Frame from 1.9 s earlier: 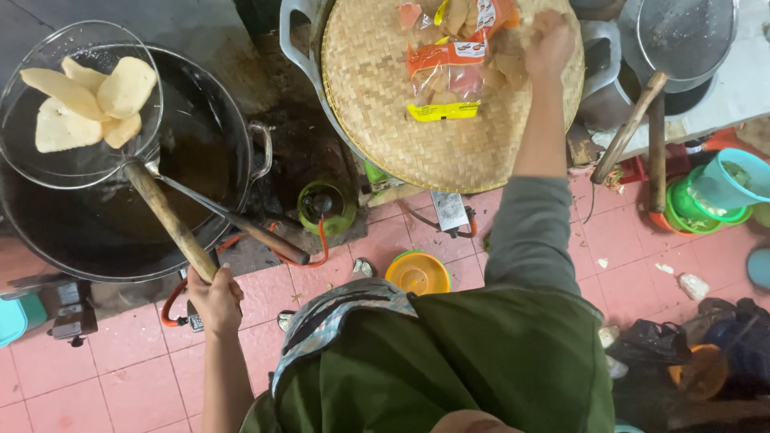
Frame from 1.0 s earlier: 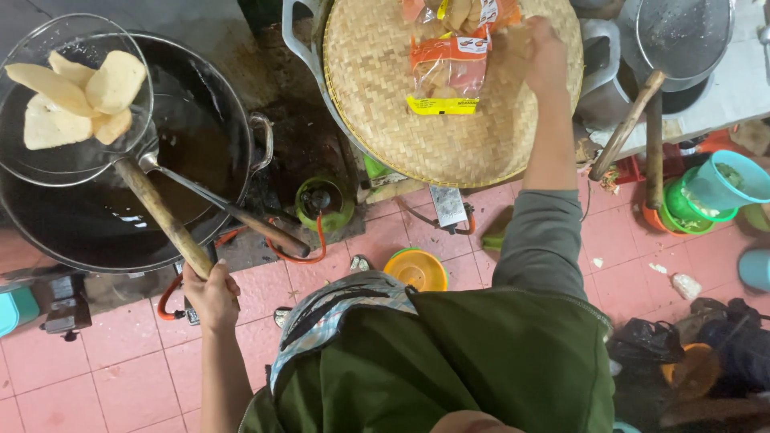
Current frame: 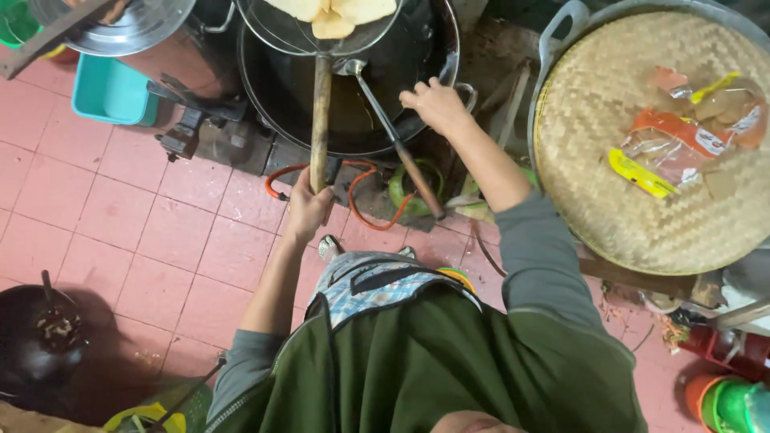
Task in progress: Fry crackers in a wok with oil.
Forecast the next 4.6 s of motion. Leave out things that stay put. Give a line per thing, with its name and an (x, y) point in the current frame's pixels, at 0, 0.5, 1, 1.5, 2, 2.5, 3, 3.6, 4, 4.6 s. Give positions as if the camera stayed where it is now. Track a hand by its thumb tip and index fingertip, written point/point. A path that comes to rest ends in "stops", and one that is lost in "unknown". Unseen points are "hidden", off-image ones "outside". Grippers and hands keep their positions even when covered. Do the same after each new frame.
wire strainer with wooden handle: (322, 43) (333, 42) (328, 38) (325, 50) (341, 49) (353, 46) (370, 56) (338, 37) (337, 26) (326, 25)
metal spatula with dark handle: (381, 115) (381, 115) (381, 115) (381, 115) (381, 115) (452, 123) (419, 112) (411, 94) (387, 93) (415, 74)
bunch of puffed fried crackers: (331, 12) (338, 3) outside (350, 10) (356, 26) (368, 25) (382, 28) hidden hidden hidden
handful of raw crackers: (535, 110) (391, 80) (391, 80) (391, 80) (391, 80) (391, 80) (391, 80) (367, 70) (352, 61) (375, 56)
left hand: (330, 191)/(324, 166) (333, 187)/(329, 176) (333, 185)/(327, 175) (335, 185)/(330, 163) (342, 188)/(331, 162) (340, 184)/(333, 156) (345, 188)/(338, 163) (335, 171)/(326, 146) (337, 163)/(330, 139) (337, 164)/(327, 141)
right hand: (414, 104)/(409, 102) (549, 97)/(546, 87) (677, 176)/(685, 161) (606, 110)/(595, 106) (454, 149)/(462, 135) (529, 199)/(530, 171) (469, 186)/(478, 161) (460, 163)/(469, 139) (441, 154)/(443, 131) (460, 135)/(465, 112)

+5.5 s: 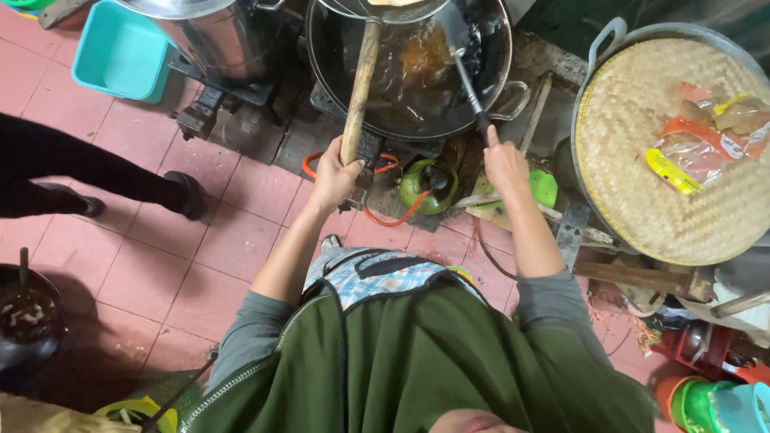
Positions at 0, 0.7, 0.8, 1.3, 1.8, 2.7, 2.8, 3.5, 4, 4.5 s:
metal spatula with dark handle: (466, 82) (457, 92) (463, 94) (499, 71) (470, 72) (463, 95) (465, 80) (481, 73) (442, 94) (458, 86)
bunch of puffed fried crackers: (391, 2) (393, 3) (393, 6) outside outside outside outside outside (408, 4) (408, 1)
handful of raw crackers: (423, 54) (417, 58) (419, 62) (423, 55) (424, 55) (423, 56) (419, 68) (421, 58) (412, 78) (416, 61)
right hand: (486, 150)/(492, 128) (485, 156)/(489, 135) (486, 153)/(490, 133) (509, 143)/(515, 121) (488, 147)/(493, 125) (490, 157)/(491, 137) (490, 151)/(494, 131) (500, 146)/(504, 122) (476, 162)/(476, 141) (483, 152)/(486, 131)

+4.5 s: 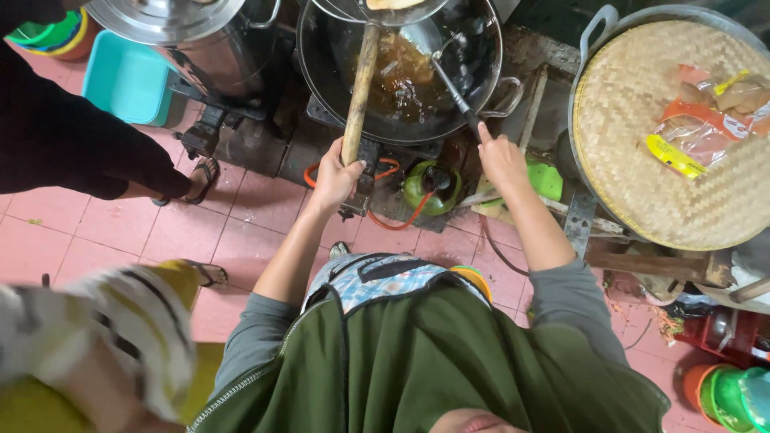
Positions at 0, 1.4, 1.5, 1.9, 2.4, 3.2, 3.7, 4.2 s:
wire strainer with wooden handle: (373, 24) (376, 27) (378, 26) (378, 25) (379, 36) (386, 23) (395, 35) (391, 31)
metal spatula with dark handle: (448, 84) (451, 94) (455, 93) (463, 89) (418, 100) (444, 82) (451, 126) (446, 111)
bunch of puffed fried crackers: (392, 4) (398, 5) (398, 6) (392, 2) (396, 18) (409, 1) (418, 17) (410, 16)
handful of raw crackers: (404, 63) (411, 61) (416, 68) (423, 76) (428, 93) (422, 84) (419, 90) (422, 103)
left hand: (362, 163)/(355, 139) (361, 166)/(353, 142) (360, 165)/(352, 142) (355, 166)/(350, 144) (350, 169)/(345, 147) (347, 163)/(346, 139) (342, 160)/(343, 136) (339, 159)/(340, 136)
right hand: (481, 147)/(482, 126) (485, 151)/(486, 133) (483, 151)/(485, 132) (482, 157)/(488, 137) (450, 168)/(452, 147) (455, 147)/(462, 128) (460, 201)/(467, 183) (455, 174)/(462, 155)

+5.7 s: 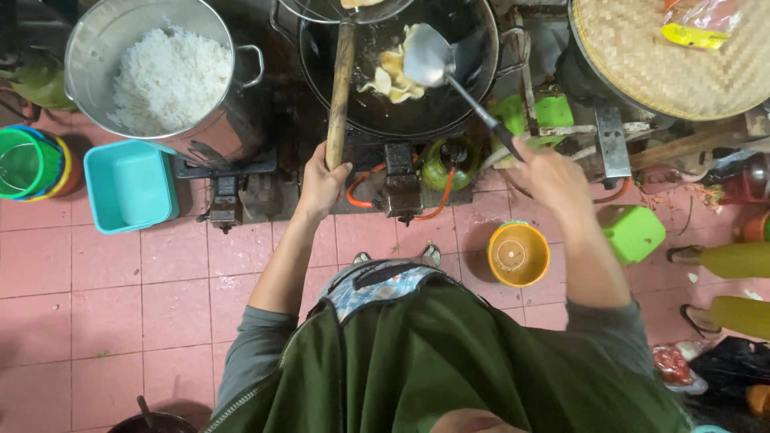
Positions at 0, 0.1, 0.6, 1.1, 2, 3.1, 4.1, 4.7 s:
wire strainer with wooden handle: (348, 24) (348, 24) (345, 23) (341, 20) (342, 16) (339, 11) (342, 18) (338, 24)
metal spatula with dark handle: (466, 96) (464, 110) (410, 89) (463, 90) (450, 79) (417, 56) (481, 58) (451, 68)
bunch of puffed fried crackers: (359, 4) (358, 5) (355, 3) outside outside outside outside hidden
handful of raw crackers: (395, 72) (392, 72) (407, 77) (404, 83) (396, 81) (388, 81) (388, 74) (375, 60)
right hand: (519, 166)/(516, 147) (522, 179)/(516, 157) (471, 163)/(465, 142) (498, 157)/(494, 136) (489, 147)/(487, 124) (449, 129)/(450, 105) (539, 94)/(542, 84) (528, 79)/(537, 73)

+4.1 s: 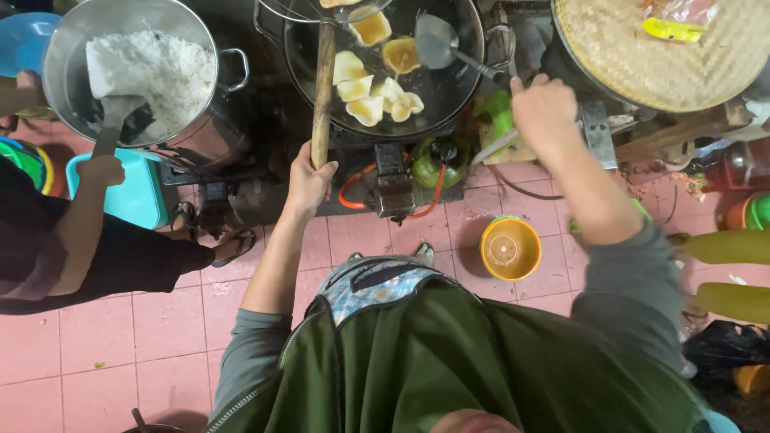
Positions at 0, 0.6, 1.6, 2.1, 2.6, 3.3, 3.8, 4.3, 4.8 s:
wire strainer with wooden handle: (327, 22) (323, 28) (327, 20) (326, 15) (331, 17) (325, 21) (318, 30) (314, 33) (289, 44)
metal spatula with dark handle: (467, 60) (437, 70) (412, 74) (415, 38) (426, 75) (455, 31) (425, 58) (428, 80) (472, 60)
bunch of puffed fried crackers: (339, 2) hidden hidden hidden outside (337, 3) (333, 7) (330, 8) (296, 26)
handful of raw crackers: (375, 77) (361, 63) (376, 41) (381, 41) (388, 54) (392, 54) (397, 57) (392, 57) (388, 66)
left hand: (331, 165)/(325, 142) (331, 167)/(323, 142) (331, 162)/(325, 137) (332, 160)/(325, 136) (335, 161)/(325, 138) (329, 160)/(321, 135) (324, 163)/(311, 143) (319, 165)/(302, 141) (262, 170)/(253, 130)
right hand: (525, 95)/(528, 85) (512, 80)/(521, 75) (500, 95)/(491, 81) (467, 81)/(468, 61) (473, 118)/(470, 96) (518, 100)/(505, 67) (469, 111)/(455, 93) (463, 130)/(452, 110) (522, 128)/(510, 102)

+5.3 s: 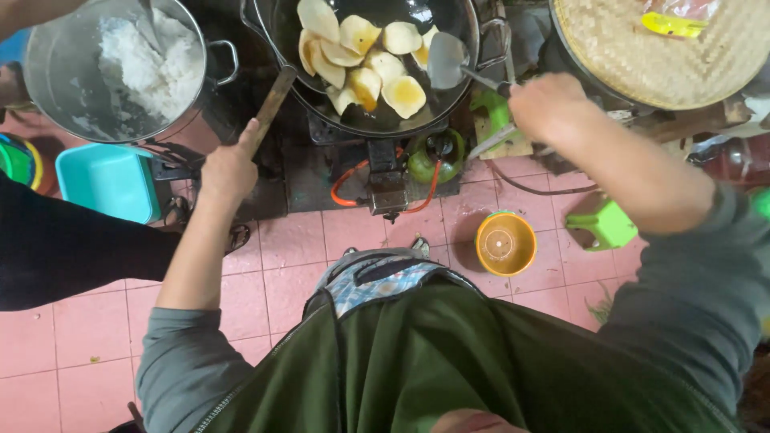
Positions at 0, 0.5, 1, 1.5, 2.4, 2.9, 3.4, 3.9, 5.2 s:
wire strainer with wooden handle: (301, 58) (303, 74) (351, 71) (351, 62) (384, 67) (373, 59) (371, 53) (363, 28) (378, 60)
metal spatula with dark handle: (474, 76) (408, 57) (494, 5) (430, 18) (480, 0) outside (455, 10) (463, 69) (451, 41)
bunch of puffed fried crackers: (322, 46) (329, 65) (374, 47) (365, 40) (400, 41) (391, 34) (380, 29) (381, 4) (381, 28)
handful of raw crackers: (387, 67) (383, 62) (424, 28) (407, 37) (414, 9) (408, 6) (403, 42) (400, 17) (401, 42)
left hand: (241, 164)/(252, 121) (236, 165)/(246, 124) (310, 167)/(314, 128) (319, 161)/(316, 126) (358, 167)/(353, 133) (344, 160)/(341, 122) (348, 160)/(337, 130) (348, 160)/(332, 126) (363, 184)/(349, 152)
right hand: (529, 113)/(533, 107) (511, 74)/(474, 56) (539, 63)/(540, 26) (502, 57)/(494, 38) (534, 64)/(525, 38) (519, 59)/(516, 34) (526, 75)/(509, 56) (536, 116)/(522, 92) (525, 110)/(505, 95)

